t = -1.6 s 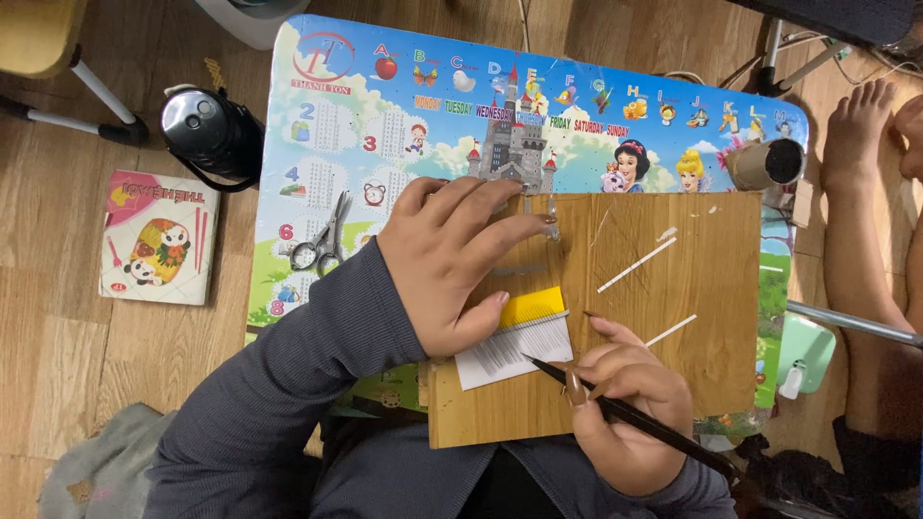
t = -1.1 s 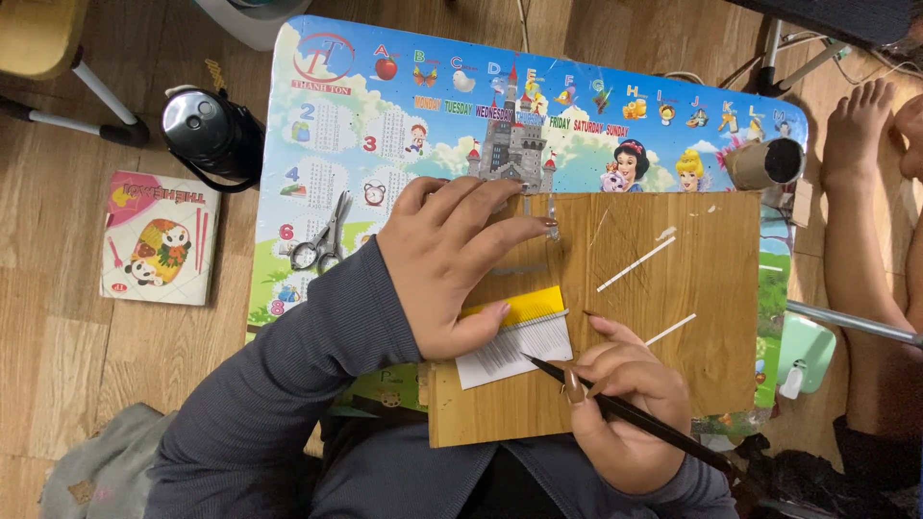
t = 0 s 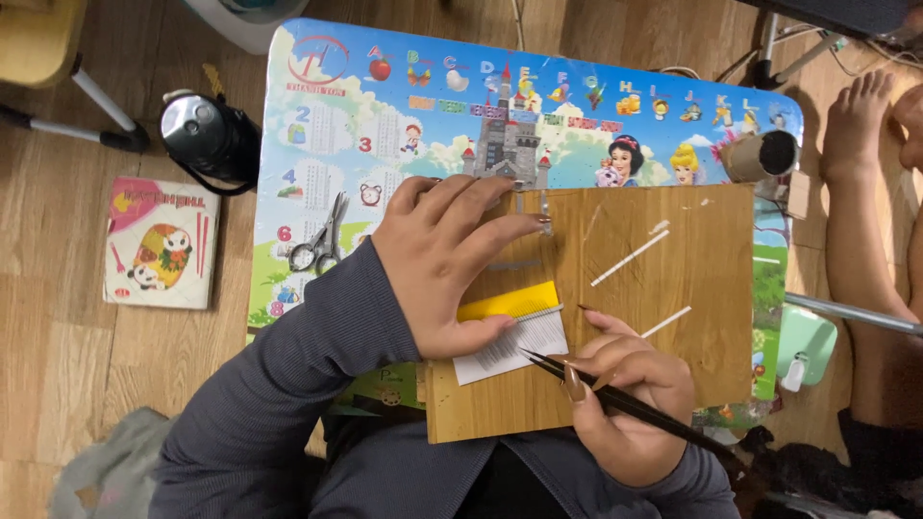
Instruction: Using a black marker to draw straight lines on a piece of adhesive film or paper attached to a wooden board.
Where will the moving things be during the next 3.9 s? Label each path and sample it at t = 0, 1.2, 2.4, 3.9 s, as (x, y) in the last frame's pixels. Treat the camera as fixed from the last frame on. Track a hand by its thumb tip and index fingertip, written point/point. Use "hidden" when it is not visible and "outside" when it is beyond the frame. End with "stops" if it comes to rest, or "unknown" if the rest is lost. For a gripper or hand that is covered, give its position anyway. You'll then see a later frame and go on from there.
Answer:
long black tweezers: (626, 404) (727, 331) (709, 326) (680, 384)
left hand: (507, 318)/(534, 214) (517, 294)/(543, 203) (518, 294)/(544, 204) (499, 288)/(533, 204)
right hand: (575, 385)/(614, 388) (680, 307)/(728, 301) (662, 303)/(713, 295) (620, 365)/(672, 356)

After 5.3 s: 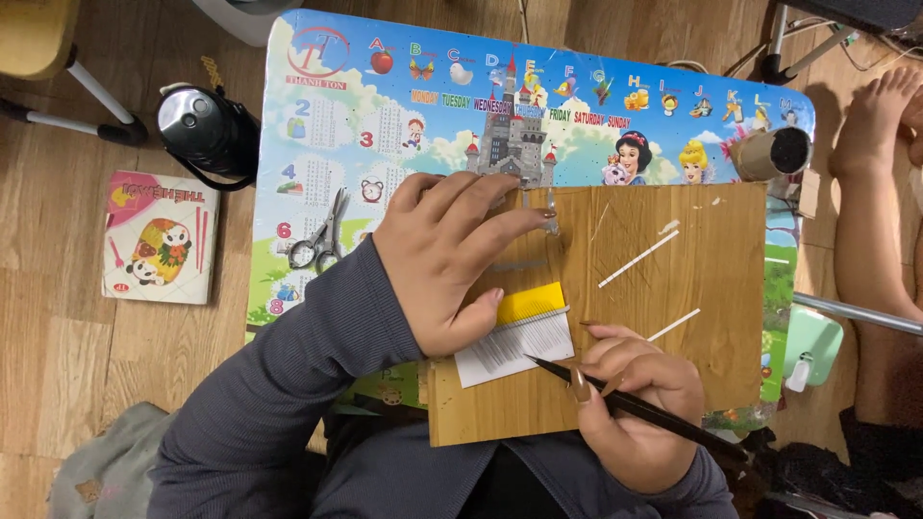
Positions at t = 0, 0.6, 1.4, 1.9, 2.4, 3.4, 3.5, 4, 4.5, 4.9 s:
long black tweezers: (637, 408) (635, 407) (717, 404) (742, 329) (736, 331) (627, 393) (632, 394) (630, 390) (634, 392) (624, 397)
left hand: (489, 295)/(535, 210) (506, 318)/(540, 213) (512, 298)/(540, 206) (522, 292)/(549, 205) (519, 289)/(544, 204) (494, 292)/(541, 201) (493, 291)/(542, 203) (500, 293)/(549, 202) (501, 290)/(548, 198) (489, 288)/(541, 200)
right hand: (583, 386)/(623, 382) (584, 393)/(620, 382) (666, 384)/(728, 385) (689, 305)/(754, 305) (690, 307)/(745, 307) (573, 373)/(609, 382) (576, 376)/(618, 377) (582, 378)/(619, 366) (584, 379)/(620, 369) (571, 374)/(617, 378)

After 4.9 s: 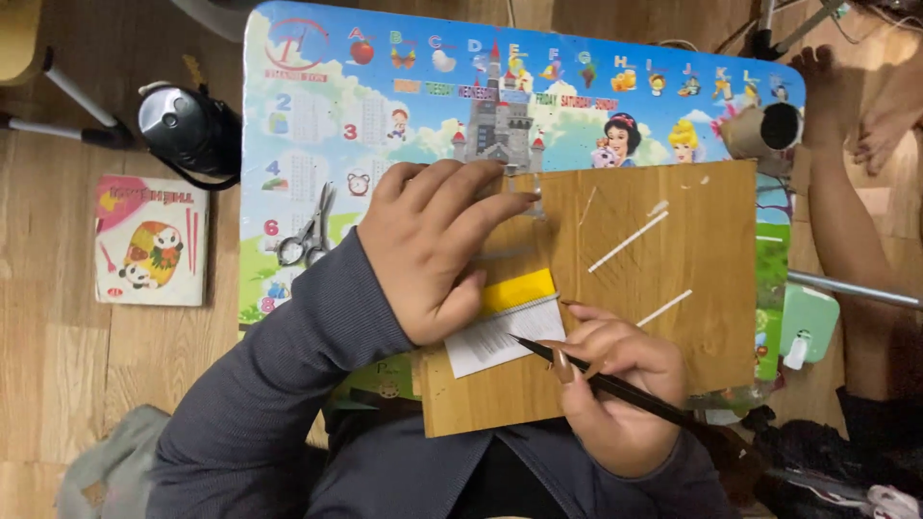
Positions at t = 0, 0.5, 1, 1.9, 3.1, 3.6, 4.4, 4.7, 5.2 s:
long black tweezers: (614, 386) (619, 392) (622, 395) (620, 392) (621, 392) (619, 391) (748, 319) (725, 284) (714, 290)
left hand: (475, 282)/(521, 192) (473, 278)/(519, 192) (473, 280)/(518, 193) (472, 282)/(518, 194) (488, 299)/(519, 195) (501, 310)/(525, 196) (513, 276)/(525, 185) stops
right hand: (562, 366)/(607, 368) (570, 366)/(613, 371) (566, 367)/(607, 375) (568, 367)/(610, 371) (566, 364)/(603, 377) (566, 364)/(602, 371) (705, 293)/(766, 298) (684, 262)/(730, 254) (673, 269)/(713, 263)

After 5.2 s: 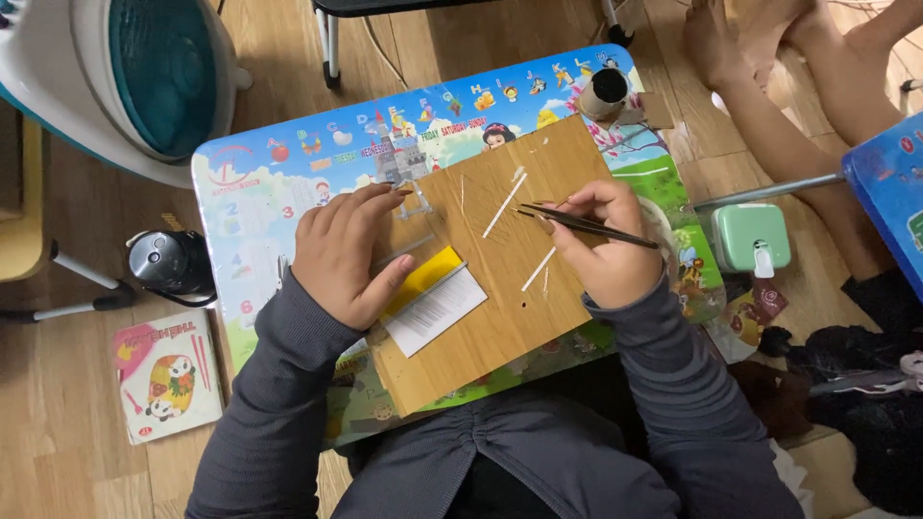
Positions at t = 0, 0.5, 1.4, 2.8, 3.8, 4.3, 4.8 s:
long black tweezers: (588, 225) (587, 226) (534, 319) (535, 331) stops
left hand: (417, 261)/(401, 195) (417, 260)/(401, 195) (384, 270)/(383, 193) (375, 270)/(376, 196) (374, 268)/(378, 197) (377, 269)/(377, 197) (388, 282)/(382, 198)
right hand: (553, 221)/(576, 204) (557, 219)/(574, 210) (493, 320)/(513, 301) (495, 329)/(517, 316) (497, 331)/(519, 320) (500, 334)/(516, 319) (500, 334)/(513, 317)

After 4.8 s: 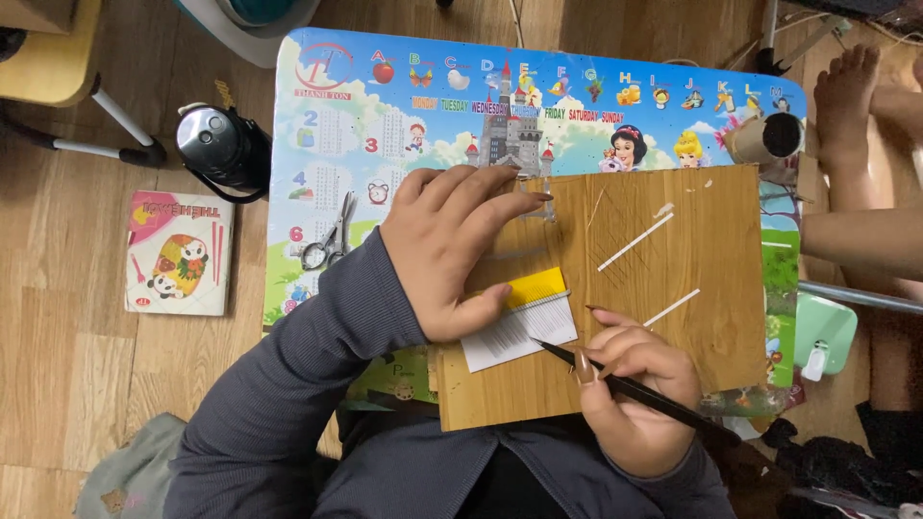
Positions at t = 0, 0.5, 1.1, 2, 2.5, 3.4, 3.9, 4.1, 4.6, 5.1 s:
long black tweezers: (637, 392) (636, 388) (740, 340) (730, 312) (747, 318) (650, 381) stops
left hand: (505, 290)/(532, 193) (519, 301)/(539, 192) (531, 271)/(541, 180) (525, 269)/(533, 184) (530, 270)/(533, 182) (501, 263)/(529, 182) (500, 262)/(528, 183) (500, 263)/(528, 182) (501, 266)/(529, 182) (519, 288)/(535, 184)
right hand: (588, 376)/(619, 371) (582, 366)/(612, 379) (694, 311)/(732, 319) (696, 286)/(729, 288) (699, 288)/(737, 295) (594, 362)/(637, 355) (596, 364)/(636, 359) (596, 366)/(632, 371) (596, 366)/(634, 361) (591, 362)/(630, 357)

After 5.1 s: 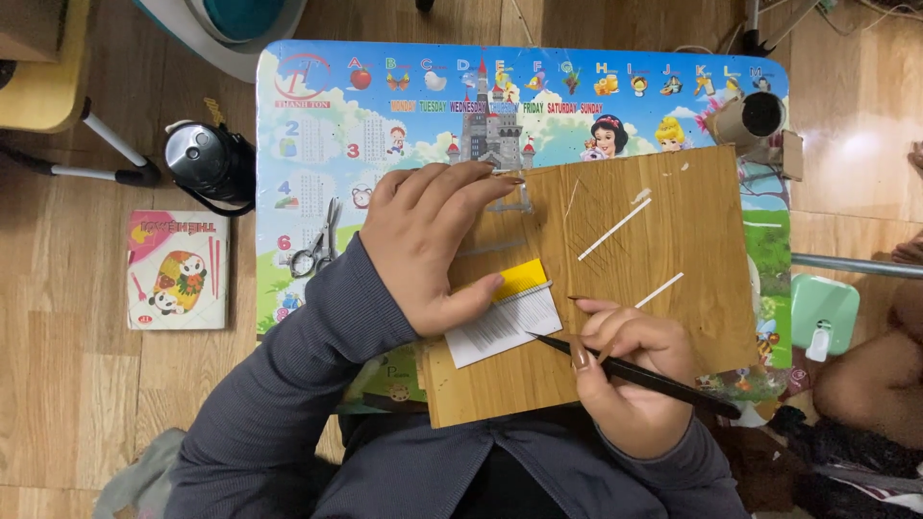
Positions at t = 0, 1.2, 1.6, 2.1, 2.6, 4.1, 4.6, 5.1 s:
long black tweezers: (635, 373) (692, 371) (717, 284) (719, 282) (637, 355) (620, 365) stops
left hand: (498, 285)/(506, 180) (517, 287)/(514, 177) (519, 273)/(514, 175) (519, 271)/(512, 177) (506, 262)/(507, 176) (498, 259)/(500, 174) (498, 276)/(501, 177) (496, 272)/(501, 177)
right hand: (580, 355)/(616, 348) (623, 344)/(675, 342) (674, 267)/(720, 252) (674, 259)/(716, 252) (586, 345)/(622, 328) (567, 353)/(601, 345) stops

